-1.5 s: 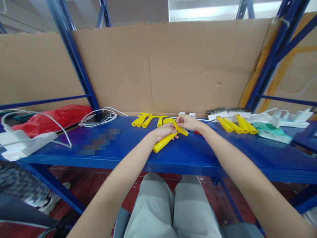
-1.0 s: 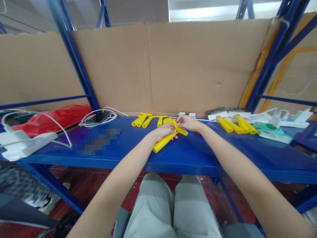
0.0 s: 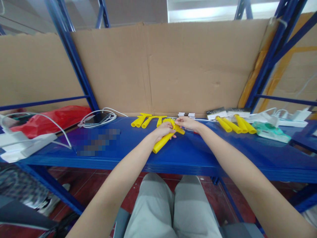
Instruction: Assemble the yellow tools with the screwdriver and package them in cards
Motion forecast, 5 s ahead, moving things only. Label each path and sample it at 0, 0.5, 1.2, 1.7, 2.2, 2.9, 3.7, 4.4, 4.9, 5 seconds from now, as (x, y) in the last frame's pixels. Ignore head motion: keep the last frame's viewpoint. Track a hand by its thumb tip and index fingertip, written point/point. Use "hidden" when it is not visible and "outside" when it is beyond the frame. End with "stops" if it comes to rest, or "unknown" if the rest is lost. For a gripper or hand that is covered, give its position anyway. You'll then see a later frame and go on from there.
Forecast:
yellow T-shaped scraper: (166, 138) (166, 138) (165, 137) (164, 137) (164, 137) (164, 137) (164, 137) (160, 134) stops
red-handled screwdriver: (195, 132) (198, 133) (199, 126) (205, 125) (203, 126) (203, 126) (202, 126) (200, 127) (197, 127) (197, 127)
left hand: (175, 131)/(175, 127) (175, 131)/(174, 126) (173, 130)/(173, 125) (173, 130)/(172, 125) (172, 130)/(171, 125) (173, 130)/(173, 125) (173, 129)/(173, 124) (166, 128)/(167, 123) stops
right hand: (174, 123)/(175, 125) (192, 127)/(192, 128) (199, 128)/(199, 129) (204, 127)/(204, 127) (204, 129)/(204, 128) (203, 129)/(203, 128) (203, 129)/(204, 129) (196, 129)/(202, 132) (194, 131)/(200, 129) (194, 130)/(199, 131)

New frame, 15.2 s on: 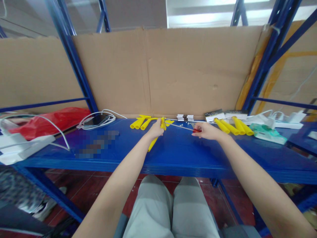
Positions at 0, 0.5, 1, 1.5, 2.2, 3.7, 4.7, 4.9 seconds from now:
red-handled screwdriver: (194, 130) (193, 130) (193, 131) (193, 132) (194, 132) (194, 130) (206, 130) (209, 131)
right hand: (192, 134)/(196, 132) (191, 133)/(195, 133) (193, 134)/(197, 132) (192, 136)/(196, 135) (191, 136)/(195, 137) (193, 133)/(197, 131) (205, 132)/(206, 132) (207, 133)/(207, 132)

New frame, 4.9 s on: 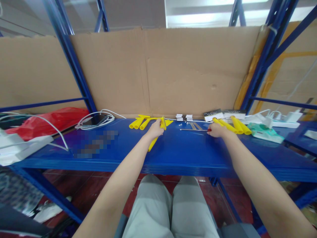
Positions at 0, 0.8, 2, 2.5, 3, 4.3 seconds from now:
left hand: (163, 130)/(164, 123) (164, 130)/(163, 121) (149, 121)/(150, 119) (137, 119)/(139, 116) (131, 120)/(130, 117) (138, 126)/(139, 123)
right hand: (205, 132)/(206, 132) (201, 132)/(203, 130) (199, 132)/(198, 128) (199, 130)/(197, 128) (204, 121)/(200, 122) (200, 127)/(196, 128)

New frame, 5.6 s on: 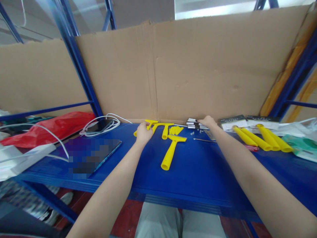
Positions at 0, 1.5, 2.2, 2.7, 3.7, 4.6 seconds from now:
yellow T-shaped scraper: (171, 149) (176, 150) (176, 148) (176, 145) (161, 125) (175, 127)
black and white packaging card: (197, 120) (197, 122) (198, 119) (199, 118) (186, 135) (188, 130)
left hand: (149, 128)/(150, 125) (181, 145)/(175, 150) (182, 146)/(178, 147) (182, 141)/(178, 145) (165, 120)/(168, 123) (175, 122)/(178, 126)
right hand: (197, 121)/(203, 121) (202, 121)/(210, 118) (203, 121)/(210, 116) (200, 120)/(209, 121) (190, 129)/(198, 130) (195, 125)/(201, 127)

